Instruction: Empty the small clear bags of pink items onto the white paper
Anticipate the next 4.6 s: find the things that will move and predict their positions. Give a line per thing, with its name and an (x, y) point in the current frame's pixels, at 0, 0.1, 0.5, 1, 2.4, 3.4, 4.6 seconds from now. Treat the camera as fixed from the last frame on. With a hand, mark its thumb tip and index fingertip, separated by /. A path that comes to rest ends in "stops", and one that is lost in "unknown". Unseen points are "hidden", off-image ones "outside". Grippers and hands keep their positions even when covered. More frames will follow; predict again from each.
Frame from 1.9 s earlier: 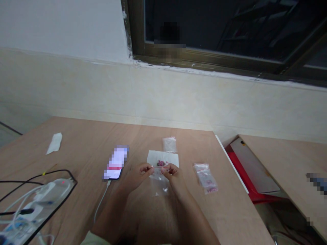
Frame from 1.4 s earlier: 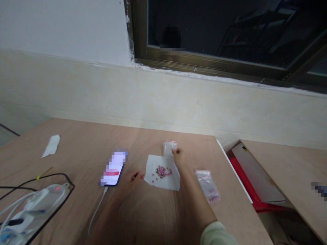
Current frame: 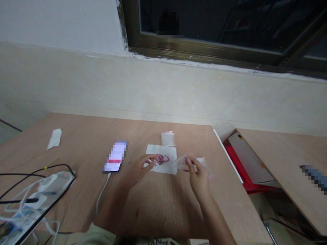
small clear zip bag: (180, 163) (168, 164) (158, 163) (152, 174) (150, 163) (150, 160) (154, 156)
left hand: (155, 162)/(157, 159) (160, 164)/(163, 164) (157, 165)/(154, 168) (153, 172)/(151, 179) (143, 162)/(141, 165) (144, 157)/(141, 161) (149, 151)/(145, 160)
right hand: (189, 160)/(184, 160) (173, 160)/(169, 161) (157, 162)/(158, 168) (155, 173)/(157, 179) (159, 161)/(159, 164) (157, 163)/(159, 165) (159, 160)/(161, 164)

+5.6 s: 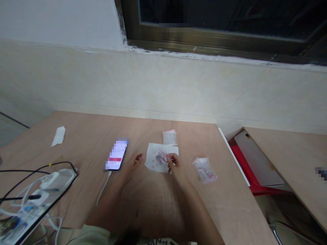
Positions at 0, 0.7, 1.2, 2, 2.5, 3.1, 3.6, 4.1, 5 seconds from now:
small clear zip bag: (160, 158) (154, 167) (160, 177) (169, 137) stops
small clear zip bag: (204, 170) (204, 170) (204, 170) (204, 170) (203, 169) (204, 167) (161, 162) (150, 177) (152, 161)
right hand: (166, 157)/(167, 160) (160, 158)/(161, 161) (162, 163)/(162, 166) (182, 139)/(186, 139) (204, 170)/(207, 167) (209, 166)/(205, 165) (167, 159)/(169, 159) (151, 169)/(155, 178) (159, 157)/(160, 159)

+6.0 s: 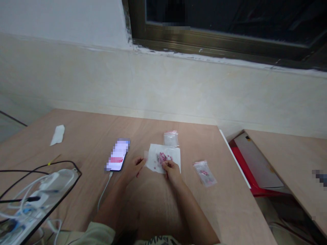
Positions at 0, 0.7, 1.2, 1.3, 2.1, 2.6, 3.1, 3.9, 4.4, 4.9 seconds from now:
small clear zip bag: (155, 159) (158, 158) (161, 161) (162, 160) (162, 175) (161, 181) (161, 167) (170, 139) stops
left hand: (148, 159)/(143, 167) (153, 156)/(149, 163) (152, 166)/(149, 173) (152, 175)/(151, 175) (156, 164)/(155, 168) (160, 168)/(160, 172) (155, 159)/(154, 164) unknown
right hand: (162, 162)/(163, 166) (164, 160)/(165, 166) (168, 159)/(167, 164) (171, 158)/(171, 162) (166, 160)/(167, 166) (163, 168)/(163, 170) (163, 165)/(164, 169) (196, 164)/(201, 162) (199, 175)/(198, 173) (210, 174)/(206, 174)

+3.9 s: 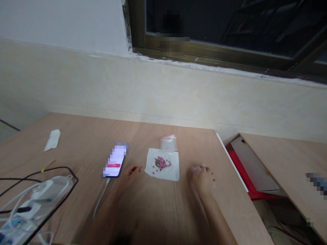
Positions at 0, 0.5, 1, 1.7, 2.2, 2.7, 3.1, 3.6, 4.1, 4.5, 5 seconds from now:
small clear zip bag: (199, 171) (201, 178) (203, 182) (222, 184) (169, 176) (157, 183) (155, 180) (154, 174) (153, 168) (154, 165) (155, 162)
right hand: (195, 169)/(199, 166) (198, 179)/(196, 177) (208, 179)/(205, 179) (215, 172)/(214, 174) (171, 168)/(170, 170) (156, 178)/(157, 184) (160, 174)/(159, 179) (157, 169)/(156, 168) (162, 167)/(162, 172) stops

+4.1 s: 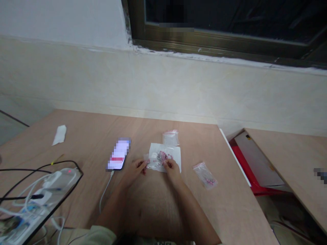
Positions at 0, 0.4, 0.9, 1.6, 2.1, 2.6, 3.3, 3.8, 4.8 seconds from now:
small clear zip bag: (155, 161) (155, 159) (156, 156) (161, 158) (159, 167) (158, 174) (161, 161) (169, 138) (169, 138)
left hand: (148, 161)/(147, 168) (148, 160)/(145, 165) (151, 157)/(146, 165) (151, 168)/(151, 169) (154, 156)/(156, 159) (155, 164)/(156, 167) (155, 153)/(156, 157) unknown
right hand: (163, 161)/(163, 165) (163, 161)/(162, 164) (163, 160)/(163, 164) (169, 156)/(169, 159) (165, 156)/(167, 159) (162, 163)/(161, 165) (165, 158)/(165, 162) (186, 150)/(192, 148) (209, 174)/(204, 174)

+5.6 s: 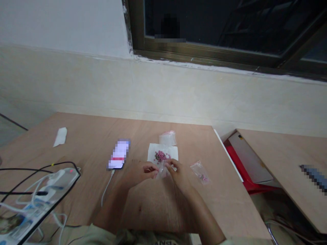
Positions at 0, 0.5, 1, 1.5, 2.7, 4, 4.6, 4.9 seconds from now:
small clear zip bag: (163, 170) (157, 164) (157, 165) (153, 159) (156, 155) (160, 175) (165, 145) (168, 138)
left hand: (158, 172)/(157, 175) (155, 164)/(154, 169) (153, 167)/(152, 169) (147, 160)/(146, 169) (148, 158)/(145, 164) (159, 163)/(160, 167) (148, 153)/(150, 155) (141, 158)/(142, 160)
right hand: (167, 163)/(167, 165) (158, 162)/(159, 168) (157, 164)/(156, 163) (163, 158)/(164, 161) (164, 157)/(164, 161) (160, 163)/(161, 166) (166, 143)/(167, 148) (184, 152)/(190, 149)

